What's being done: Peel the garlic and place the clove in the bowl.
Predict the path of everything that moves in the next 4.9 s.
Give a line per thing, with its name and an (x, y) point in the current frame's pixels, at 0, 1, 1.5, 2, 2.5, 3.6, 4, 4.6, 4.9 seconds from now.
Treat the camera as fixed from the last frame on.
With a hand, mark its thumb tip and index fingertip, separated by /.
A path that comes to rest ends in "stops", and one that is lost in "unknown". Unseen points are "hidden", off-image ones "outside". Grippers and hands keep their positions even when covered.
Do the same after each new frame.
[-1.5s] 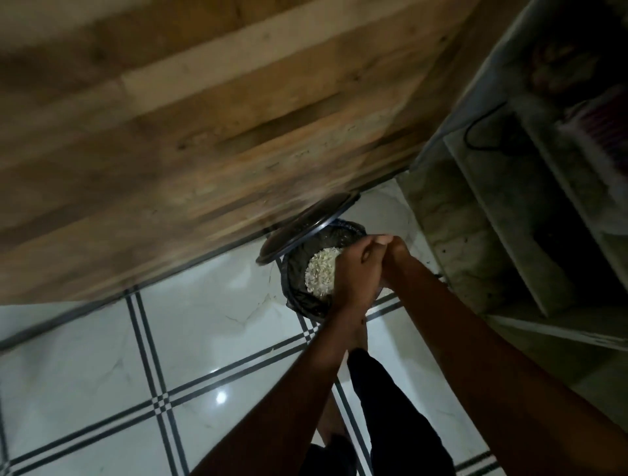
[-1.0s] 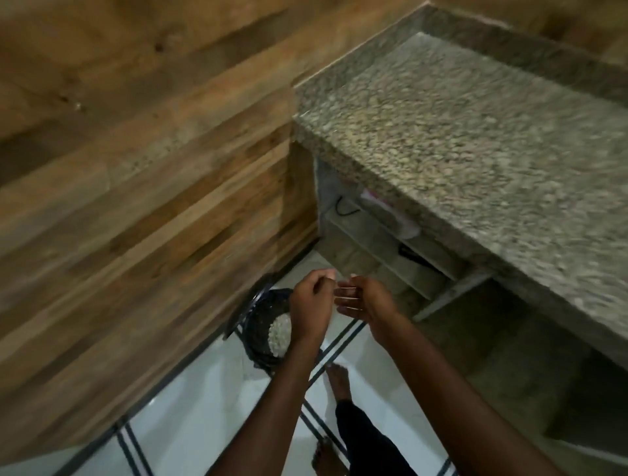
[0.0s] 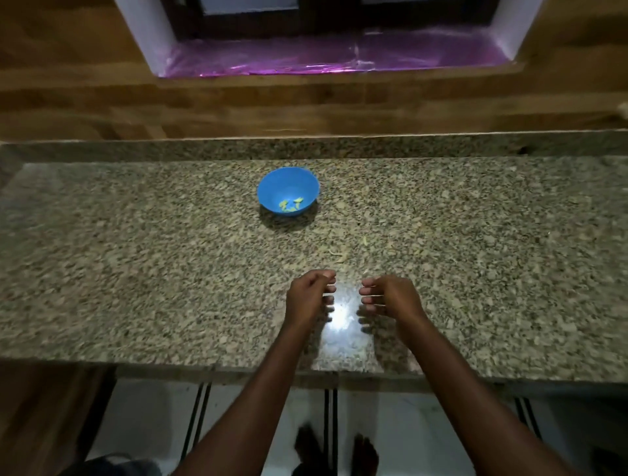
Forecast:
garlic clove: hidden hidden (346, 251) (354, 254) (362, 257) (361, 255) (370, 263) stops
left hand: (329, 274)/(335, 278) (329, 264)/(319, 252) (324, 273)/(318, 252) (322, 266)/(323, 252) (357, 256)/(356, 247) (357, 255)/(354, 257) (318, 254)/(320, 248) (338, 272)/(341, 274) (353, 264)/(356, 265)
right hand: (372, 287)/(363, 290) (305, 182)/(307, 186) (345, 243)/(345, 241) (351, 254)/(353, 256) (366, 256)/(363, 260) (368, 258)/(369, 259) (374, 263)/(374, 264) (372, 257)/(370, 252) (380, 263)/(380, 266)

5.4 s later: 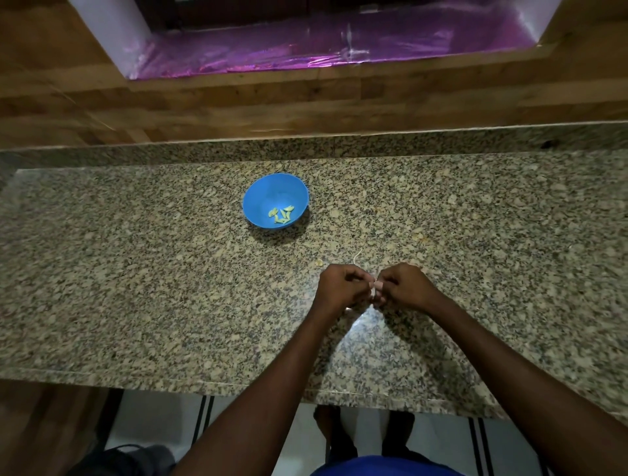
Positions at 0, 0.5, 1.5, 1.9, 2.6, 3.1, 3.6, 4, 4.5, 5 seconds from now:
garlic clove: (374, 287) (378, 275) (374, 284) (373, 287) (372, 290) (367, 289) (369, 283) (387, 267) stops
left hand: (376, 285)/(371, 284) (371, 274)/(371, 272) (349, 294)/(355, 290) (345, 296)/(354, 294) (368, 285)/(370, 288) (362, 291)/(366, 283) (361, 289)/(367, 278) (353, 264)/(364, 260) (362, 300)/(363, 276) (361, 286)/(363, 285)
right hand: (378, 283)/(385, 297) (383, 273)/(378, 285) (380, 290)/(383, 295) (378, 295)/(383, 298) (378, 301)/(376, 299) (384, 300)/(383, 301) (383, 300)/(381, 303) (397, 301)/(389, 305) (394, 299)/(387, 303) (415, 275)/(415, 263)

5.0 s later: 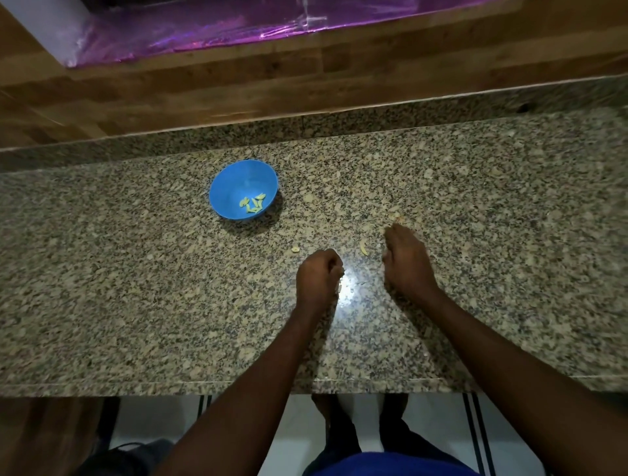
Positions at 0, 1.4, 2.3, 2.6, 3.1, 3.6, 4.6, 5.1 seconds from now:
bunch of garlic skins: hidden (327, 296) (360, 298) (372, 298) (392, 299) (416, 304) (409, 323) (404, 347)
left hand: (338, 271)/(339, 271) (312, 296)/(313, 258) (325, 296)/(327, 299) (360, 301)/(370, 288) (311, 286)/(319, 276) (383, 317)/(371, 287) (348, 329)/(349, 331) (353, 365)/(354, 366)
right hand: (392, 255)/(392, 243) (329, 306)/(335, 275) (383, 278)/(360, 292) (372, 282)/(353, 290) (391, 286)/(365, 288) (414, 285)/(387, 283) (401, 304)/(375, 310) (401, 329)/(372, 325)

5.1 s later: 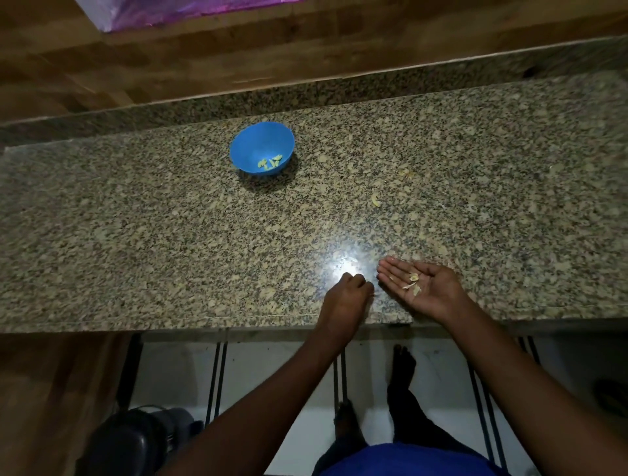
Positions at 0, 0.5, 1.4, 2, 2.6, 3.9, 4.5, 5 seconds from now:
bunch of garlic skins: (413, 283) (399, 293) (385, 305) (392, 353) (384, 345) (398, 343) stops
left hand: (365, 301)/(366, 301) (351, 281)/(351, 277) (369, 275)/(366, 272) (361, 309)/(350, 285) (345, 290)/(340, 290) (353, 280)/(344, 262) (382, 240)/(368, 219) (406, 262)/(401, 251)
right hand: (410, 267)/(383, 264) (403, 281)/(376, 280) (382, 287)/(359, 288) (402, 299)/(358, 345) (385, 303)/(351, 338) (407, 294)/(368, 338) (403, 294)/(369, 335) (419, 289)/(371, 324)

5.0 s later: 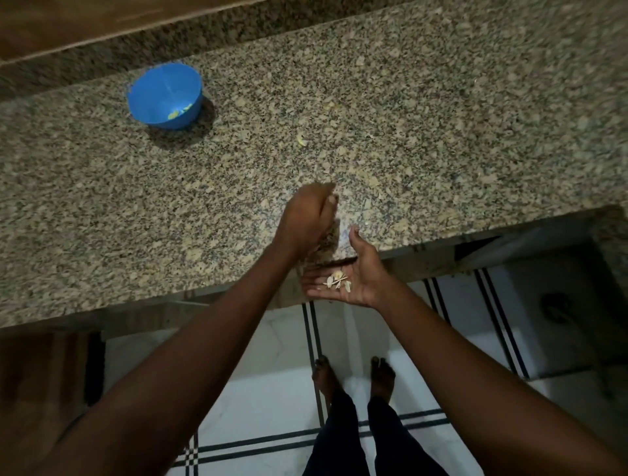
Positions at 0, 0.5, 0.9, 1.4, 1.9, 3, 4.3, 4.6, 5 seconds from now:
bunch of garlic skins: (339, 281) (362, 276) (356, 276) (325, 284) (322, 285) (318, 287) (321, 285) (321, 286) (326, 285)
left hand: (331, 195)/(330, 186) (326, 261)/(344, 247) (343, 260)/(351, 248) (314, 274)/(316, 257) (271, 254)/(279, 248) (290, 276)/(293, 268) (309, 272)/(308, 257) (305, 266)/(309, 256) (313, 275)/(320, 268)
right hand: (350, 222)/(309, 268) (386, 218)/(333, 266) (373, 219)/(325, 258) (337, 225)/(295, 260) (328, 229)/(292, 285) (328, 230)/(297, 270) (321, 236)/(297, 259) (322, 236)/(298, 261) (321, 237)/(303, 265)

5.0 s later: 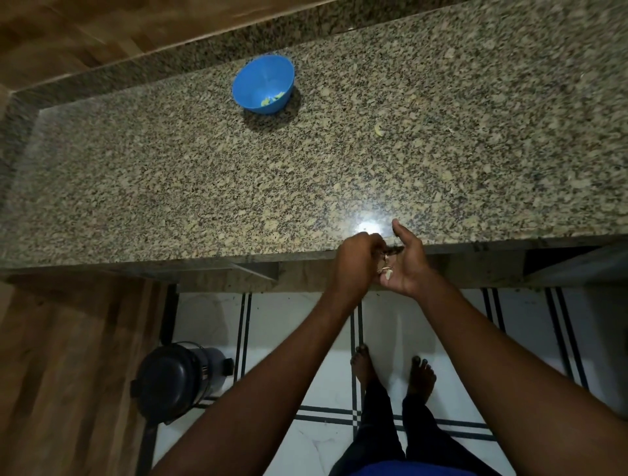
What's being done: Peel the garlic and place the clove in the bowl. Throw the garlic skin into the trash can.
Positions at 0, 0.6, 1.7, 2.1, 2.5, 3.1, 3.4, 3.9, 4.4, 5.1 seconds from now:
bunch of garlic skins: (386, 268) (383, 268) (381, 267) (382, 267) (383, 267) (382, 266) (345, 277) (178, 350) (52, 418) (70, 398)
left hand: (375, 257)/(382, 251) (365, 256)/(373, 244) (323, 245)/(332, 234) (338, 236)/(346, 226) (368, 252)/(368, 246) (302, 256)/(311, 247) (273, 268)/(281, 260) (118, 346)/(126, 337) outside (33, 428)/(41, 418)
right hand: (387, 222)/(366, 246) (387, 222)/(358, 241) (389, 224)/(351, 265) (380, 227)/(351, 264) (384, 231)/(355, 259) (367, 249)/(348, 264) (326, 265)/(308, 276) (150, 357)/(161, 351) (39, 417)/(29, 436) (59, 401)/(66, 414)

